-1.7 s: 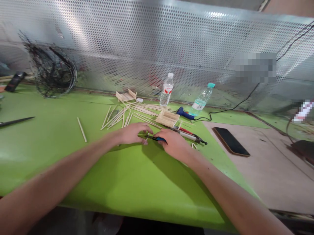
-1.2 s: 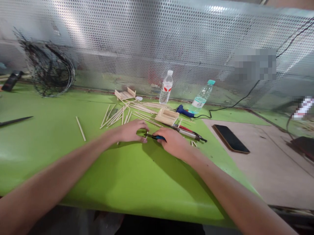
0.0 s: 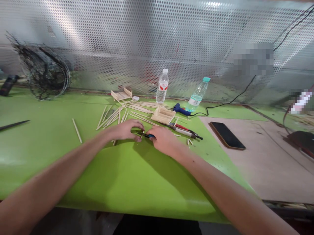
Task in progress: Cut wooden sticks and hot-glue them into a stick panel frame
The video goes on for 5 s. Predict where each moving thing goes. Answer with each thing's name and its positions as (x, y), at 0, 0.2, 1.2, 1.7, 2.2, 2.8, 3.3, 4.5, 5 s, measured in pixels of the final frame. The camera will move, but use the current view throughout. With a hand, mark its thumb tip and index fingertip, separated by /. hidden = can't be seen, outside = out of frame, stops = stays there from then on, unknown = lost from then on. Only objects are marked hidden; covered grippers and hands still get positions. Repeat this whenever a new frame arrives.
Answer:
blue and black utility knife: (151, 136) (153, 136) (145, 133) (144, 132) (146, 134) (143, 132) (143, 133) (145, 134) (149, 135)
right hand: (153, 137)/(147, 137) (155, 137)/(149, 137) (147, 134)/(146, 133) (144, 134)/(146, 134) (149, 134)/(148, 134) (148, 134)/(147, 135) (142, 133)/(146, 135) (140, 127)/(143, 133) (145, 124)/(144, 131)

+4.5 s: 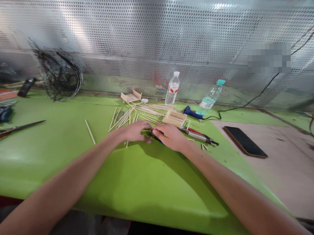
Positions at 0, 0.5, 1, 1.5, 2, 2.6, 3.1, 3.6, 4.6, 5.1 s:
right hand: (153, 131)/(156, 137) (158, 128)/(156, 135) (155, 138)/(150, 134) (158, 137)/(151, 136) (155, 137)/(150, 137) stops

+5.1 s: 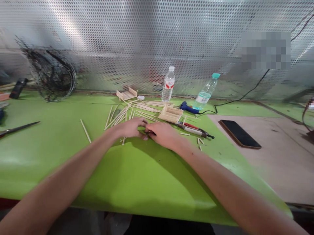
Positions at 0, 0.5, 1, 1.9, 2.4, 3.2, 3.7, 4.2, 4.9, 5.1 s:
blue and black utility knife: (152, 133) (152, 133) (156, 133) (159, 134) (159, 134) (159, 135) (159, 135) (158, 135) (158, 135) (156, 136)
right hand: (151, 134)/(148, 134) (150, 133)/(146, 133) (154, 134)/(149, 134) (156, 135)/(151, 134) (156, 134)/(152, 135) (157, 135)/(154, 137) (157, 136)/(153, 137) (157, 135)/(152, 136) (156, 136)/(151, 136) (154, 136)/(149, 137)

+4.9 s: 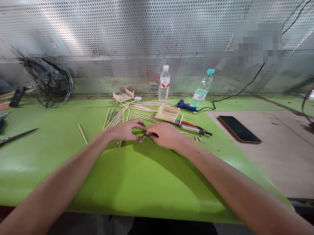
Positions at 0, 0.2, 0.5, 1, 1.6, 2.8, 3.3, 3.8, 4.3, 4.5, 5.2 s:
blue and black utility knife: (154, 134) (152, 136) (151, 136) (151, 135) (151, 135) (155, 139) (153, 138) (149, 137) (149, 139) stops
right hand: (152, 135)/(147, 136) (150, 136)/(145, 137) (150, 136)/(146, 137) (149, 135)/(146, 137) (149, 135)/(146, 137) (155, 141)/(145, 138) (156, 137)/(148, 138) (156, 138)/(149, 139) (156, 139)/(151, 141) (154, 139)/(149, 140) (153, 139)/(148, 140)

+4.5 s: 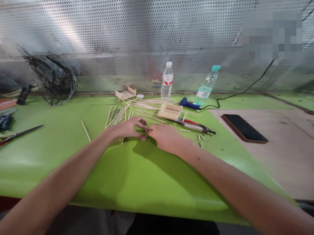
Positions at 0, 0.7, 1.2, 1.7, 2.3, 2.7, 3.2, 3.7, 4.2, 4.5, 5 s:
blue and black utility knife: (150, 135) (149, 136) (150, 135) (151, 134) (150, 135) (151, 135) (153, 136) (154, 137) (154, 135) (159, 130) (173, 131)
short wooden stick: (145, 134) (144, 134) (144, 134) (145, 135) (145, 135) (145, 135) (145, 136) (144, 135) (144, 133) (144, 130) (145, 126)
left hand: (146, 140)/(148, 133) (146, 140)/(149, 132) (146, 139)/(150, 128) (147, 139)/(150, 129) (146, 139)/(150, 129) (146, 139)/(150, 130) (147, 139)/(150, 129) (146, 139)/(150, 129) (147, 139)/(149, 127) (146, 138)/(148, 127) (148, 133)/(149, 124)
right hand: (156, 137)/(151, 138) (155, 137)/(150, 138) (153, 135)/(149, 137) (153, 135)/(149, 137) (155, 135)/(151, 138) (155, 135)/(151, 138) (156, 136)/(152, 138) (154, 135)/(148, 136) (152, 134)/(145, 134) (156, 130)/(146, 128) (164, 116)/(158, 107)

